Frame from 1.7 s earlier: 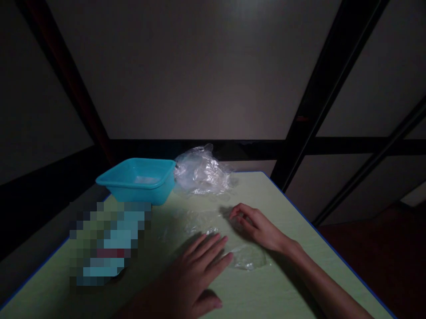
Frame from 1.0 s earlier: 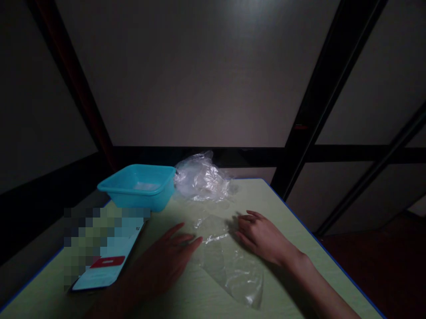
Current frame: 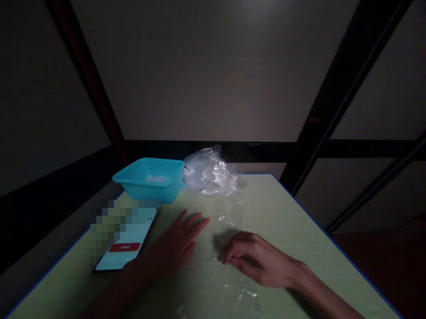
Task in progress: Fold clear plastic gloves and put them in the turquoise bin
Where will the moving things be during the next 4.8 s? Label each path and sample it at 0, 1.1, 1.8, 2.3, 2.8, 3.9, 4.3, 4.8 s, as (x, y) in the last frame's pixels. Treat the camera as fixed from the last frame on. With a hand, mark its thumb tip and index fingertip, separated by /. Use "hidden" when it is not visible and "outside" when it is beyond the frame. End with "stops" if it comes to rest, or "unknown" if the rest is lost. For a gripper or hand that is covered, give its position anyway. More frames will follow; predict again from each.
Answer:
left hand: (190, 239)/(210, 222) (178, 242)/(198, 226) (179, 243)/(199, 228) (180, 242)/(199, 227) (181, 242)/(200, 231) (187, 248)/(205, 242) stops

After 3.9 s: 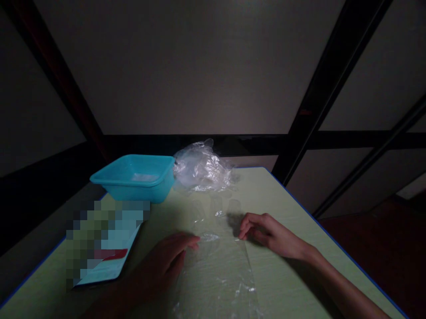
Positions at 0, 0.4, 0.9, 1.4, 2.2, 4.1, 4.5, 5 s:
clear plastic glove: (216, 255) (216, 255) (216, 255) (215, 255) (216, 256) (215, 251) (215, 238) (216, 251)
left hand: (180, 250)/(199, 242) (181, 250)/(200, 243) (182, 251)/(200, 244) (182, 250)/(200, 243) (182, 250)/(200, 245) (181, 248)/(196, 238) (174, 254)/(195, 237) (192, 248)/(200, 254)
right hand: (250, 236)/(240, 238) (249, 236)/(236, 241) (249, 236)/(236, 237) (250, 236)/(236, 243) (255, 238)/(243, 240) outside/(245, 315) (259, 263)/(258, 263) (251, 314)/(240, 284)

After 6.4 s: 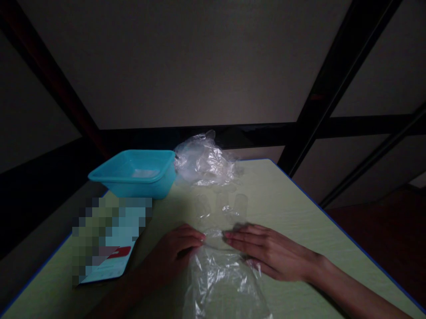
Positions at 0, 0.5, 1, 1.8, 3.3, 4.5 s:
clear plastic glove: (222, 255) (219, 236) (220, 216) (222, 218) (222, 219) (220, 221)
left hand: (196, 246)/(207, 251) (198, 233)/(200, 243) (202, 221)/(198, 227) (206, 216)/(200, 221) (208, 238)/(201, 208) (212, 242)/(200, 200)
right hand: (244, 265)/(222, 242) (239, 229)/(224, 226) (240, 215)/(235, 217) (248, 232)/(249, 222) (243, 229)/(243, 214) (247, 231)/(240, 223)

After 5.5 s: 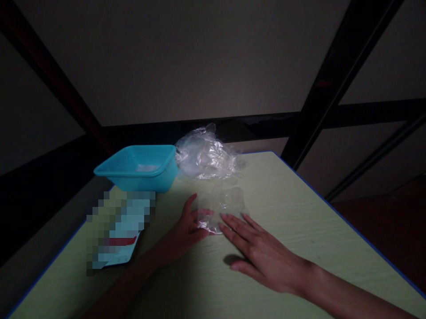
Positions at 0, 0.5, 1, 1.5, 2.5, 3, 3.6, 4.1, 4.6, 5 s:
clear plastic glove: (220, 212) (219, 212) (220, 213) (220, 212) (220, 224) stops
left hand: (211, 231)/(197, 195) (202, 230)/(185, 195) (195, 222)/(196, 199) (225, 261)/(229, 222) (213, 246)/(217, 220) (216, 235)/(220, 211) (217, 238)/(213, 208) (201, 246)/(211, 247) (204, 259)/(216, 243) (204, 258)/(215, 241)
right hand: (228, 270)/(218, 228) (228, 271)/(218, 229) (228, 264)/(218, 225) (227, 269)/(220, 223) (238, 223)/(227, 216) (223, 241)/(217, 209) (223, 245)/(220, 209) (248, 252)/(243, 249) (254, 244)/(242, 248) (248, 240)/(244, 246)

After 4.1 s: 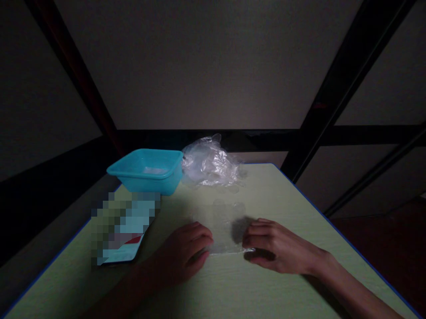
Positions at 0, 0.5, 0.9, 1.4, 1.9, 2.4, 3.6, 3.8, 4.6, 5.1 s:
clear plastic glove: (222, 229) (221, 228) (220, 227) (221, 222) (232, 244) (218, 265) (218, 235) (218, 234) (225, 239) (225, 236)
left hand: (204, 248)/(214, 250) (205, 262)/(218, 247) (206, 261)/(217, 245) (206, 241)/(210, 246) (203, 228)/(203, 236) (208, 228)/(199, 230) (189, 211)/(190, 211) (189, 211)/(190, 211) (213, 241)/(225, 227) (224, 273)/(234, 236)
right hand: (248, 257)/(244, 254) (254, 251)/(242, 254) (248, 246)/(244, 252) (251, 230)/(244, 235) (265, 222)/(260, 226) (242, 242)/(233, 236) (240, 255)/(220, 209) (237, 258)/(225, 208) (237, 252)/(226, 213) (239, 261)/(227, 213)

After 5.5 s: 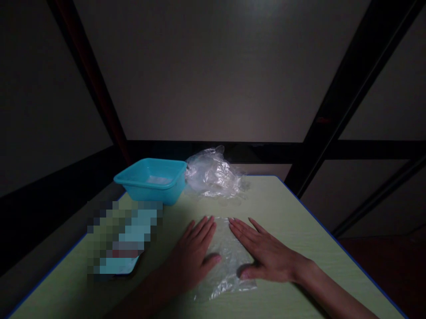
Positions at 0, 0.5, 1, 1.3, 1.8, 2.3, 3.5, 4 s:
clear plastic glove: (225, 254) (220, 254) (223, 254) (223, 253) (224, 253) (223, 248) (224, 246) (222, 242)
left hand: (215, 255)/(218, 226) (199, 254)/(202, 224) (200, 248)/(210, 249) (212, 269)/(225, 268) (216, 277)/(224, 270) (220, 279)/(230, 266) (214, 288)/(226, 258) (210, 283)/(220, 252)

